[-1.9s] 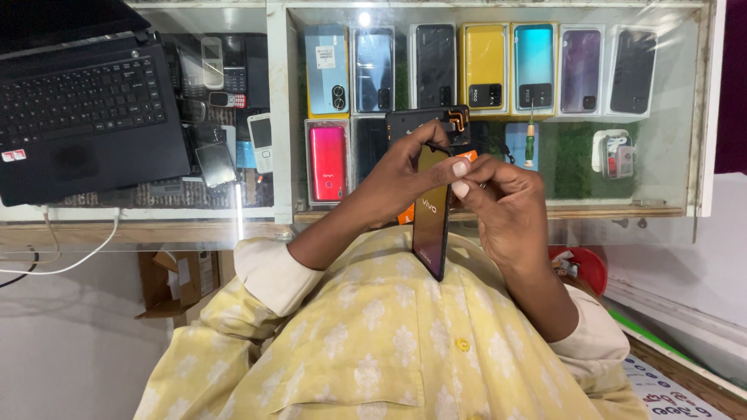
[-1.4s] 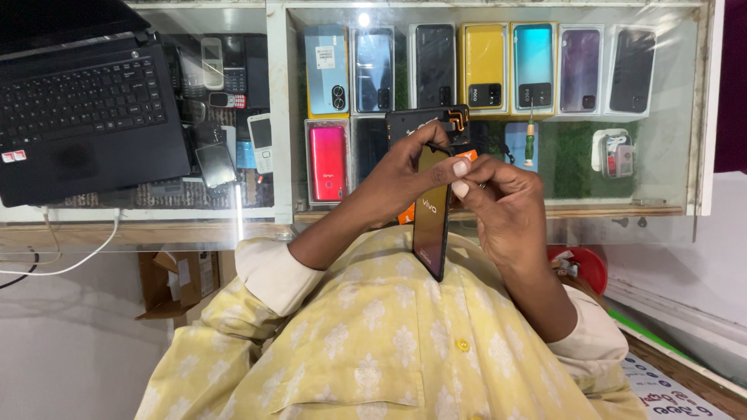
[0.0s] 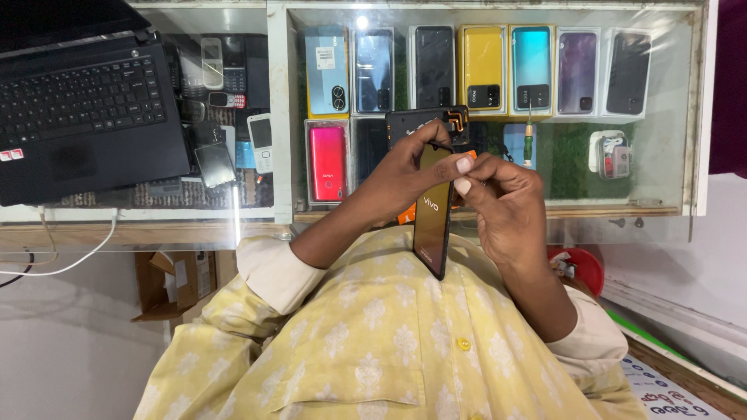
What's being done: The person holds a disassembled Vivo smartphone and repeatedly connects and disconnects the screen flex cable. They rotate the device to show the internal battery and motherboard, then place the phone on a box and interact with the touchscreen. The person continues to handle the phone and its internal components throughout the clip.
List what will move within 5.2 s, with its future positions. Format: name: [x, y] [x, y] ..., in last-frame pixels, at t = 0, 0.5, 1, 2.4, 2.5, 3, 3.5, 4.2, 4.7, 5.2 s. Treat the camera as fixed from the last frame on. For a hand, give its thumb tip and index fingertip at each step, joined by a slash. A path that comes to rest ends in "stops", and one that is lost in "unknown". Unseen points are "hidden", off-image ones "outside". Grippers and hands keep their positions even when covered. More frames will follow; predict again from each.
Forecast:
disassembled Vivo smartphone: [433, 209] [432, 208] [433, 209] [418, 206] [418, 206] [420, 208] [421, 209] [423, 207] stops
left hand: [468, 164]/[449, 158] [465, 162]/[449, 157] [466, 161]/[445, 162] [412, 145]/[448, 133] [410, 148]/[450, 132] [414, 162]/[446, 145] [411, 170]/[445, 149] [424, 168]/[439, 145] [428, 155]/[431, 143] [437, 151]/[436, 145]
right hand: [459, 182]/[464, 182] [461, 180]/[464, 179] [460, 182]/[467, 182] [445, 180]/[442, 176] [438, 182]/[436, 175] [435, 176]/[434, 171] [434, 180]/[435, 176] [452, 172]/[443, 169] [447, 188]/[445, 180] [444, 186]/[440, 179]

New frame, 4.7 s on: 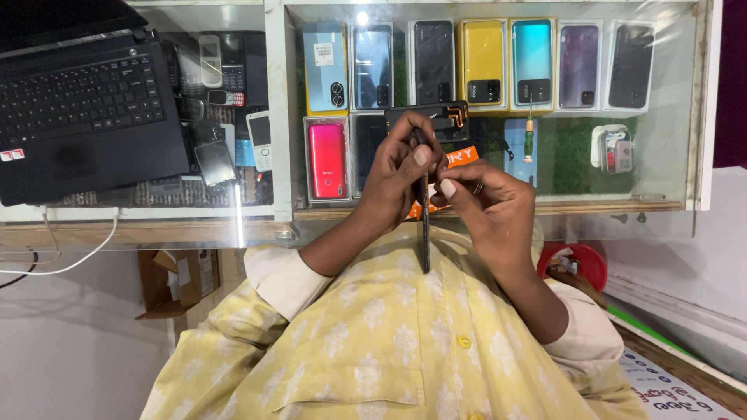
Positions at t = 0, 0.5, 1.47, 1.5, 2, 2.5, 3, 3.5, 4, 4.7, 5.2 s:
left hand: [427, 151]/[431, 139] [436, 147]/[435, 141] [444, 154]/[438, 144] [445, 155]/[438, 144] [442, 156]/[439, 147] [444, 154]/[441, 145] [444, 154]/[440, 144] [443, 155]/[440, 143] [444, 157]/[437, 148] [446, 161]/[441, 150] [449, 165]/[441, 150]

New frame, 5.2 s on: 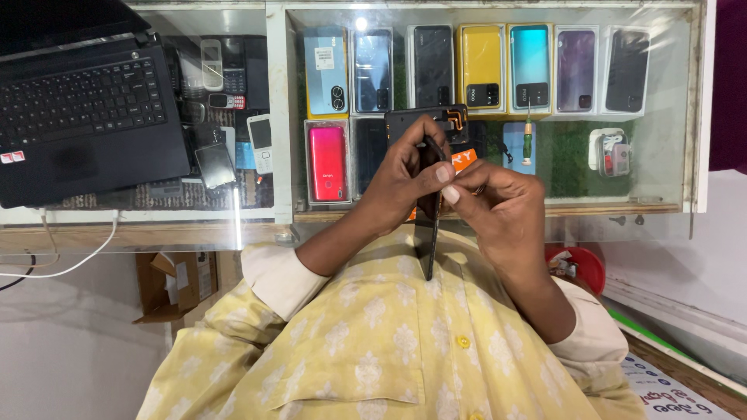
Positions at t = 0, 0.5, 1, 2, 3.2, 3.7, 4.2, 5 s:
left hand: [449, 167]/[441, 153] [450, 165]/[441, 153] [448, 164]/[438, 154] [452, 162]/[442, 150] [453, 149]/[447, 150] stops
right hand: [446, 190]/[451, 192] [447, 191]/[450, 192] [443, 190]/[449, 194] [449, 188]/[453, 192] [458, 177]/[461, 177] [457, 177]/[460, 177] [458, 176]/[460, 175] [461, 171]/[463, 169]

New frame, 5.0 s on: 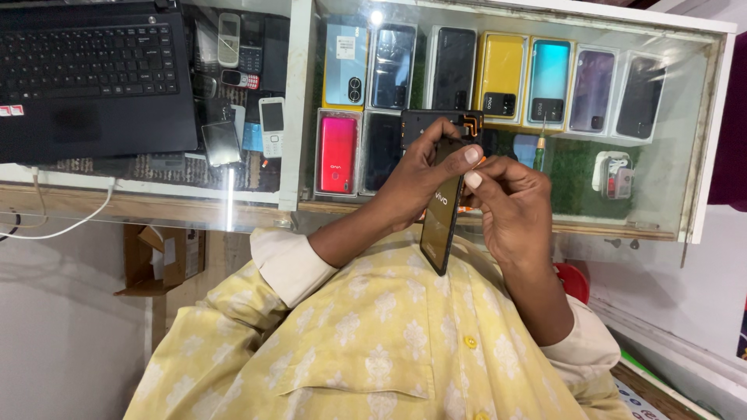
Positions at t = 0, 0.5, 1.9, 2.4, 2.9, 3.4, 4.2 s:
disassembled Vivo smartphone: [442, 205] [445, 192] [468, 172] [461, 155] [462, 142] [450, 147] [448, 144]
left hand: [473, 151]/[463, 149] [468, 155]/[448, 131] [449, 187]/[455, 168] [443, 177]/[448, 161] [446, 163]/[452, 150] [437, 162]/[443, 147] [464, 183]/[450, 128]
right hand: [473, 177]/[474, 176] [473, 189]/[470, 178] [489, 197]/[486, 181] [460, 206]/[463, 189] [445, 194]/[473, 154] [466, 190]/[465, 174] [450, 207]/[458, 189]

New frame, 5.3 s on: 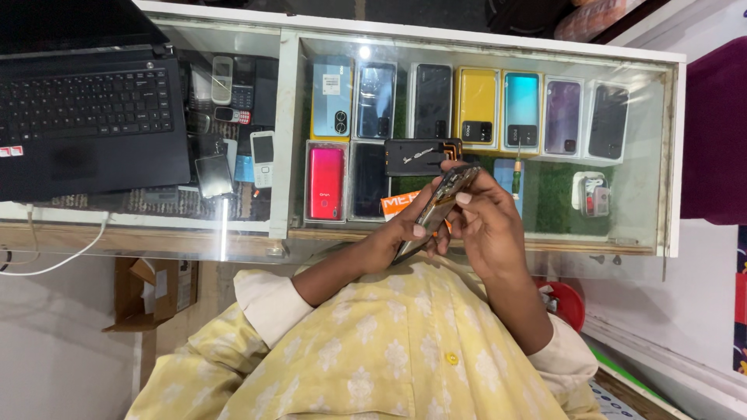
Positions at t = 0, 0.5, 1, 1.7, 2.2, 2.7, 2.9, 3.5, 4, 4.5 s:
disassembled Vivo smartphone: [435, 213] [436, 211] [436, 208] [435, 150] [427, 154] [440, 134] [440, 131] [443, 136] stops
left hand: [422, 232]/[447, 175] [424, 237]/[449, 185] [421, 219]/[462, 198] [409, 161]/[417, 145] [424, 175]/[412, 134] [434, 179]/[426, 133] [431, 177]/[420, 128] [425, 178]/[412, 122] [427, 183]/[415, 124] [431, 186]/[418, 126]
right hand: [462, 199]/[447, 169] [464, 200]/[448, 175] [485, 186]/[463, 164] [460, 190]/[476, 159] [452, 194]/[459, 178] [448, 187]/[485, 157] [444, 190]/[492, 154] [475, 183]/[471, 180] [475, 188]/[474, 181] [477, 189]/[476, 186]

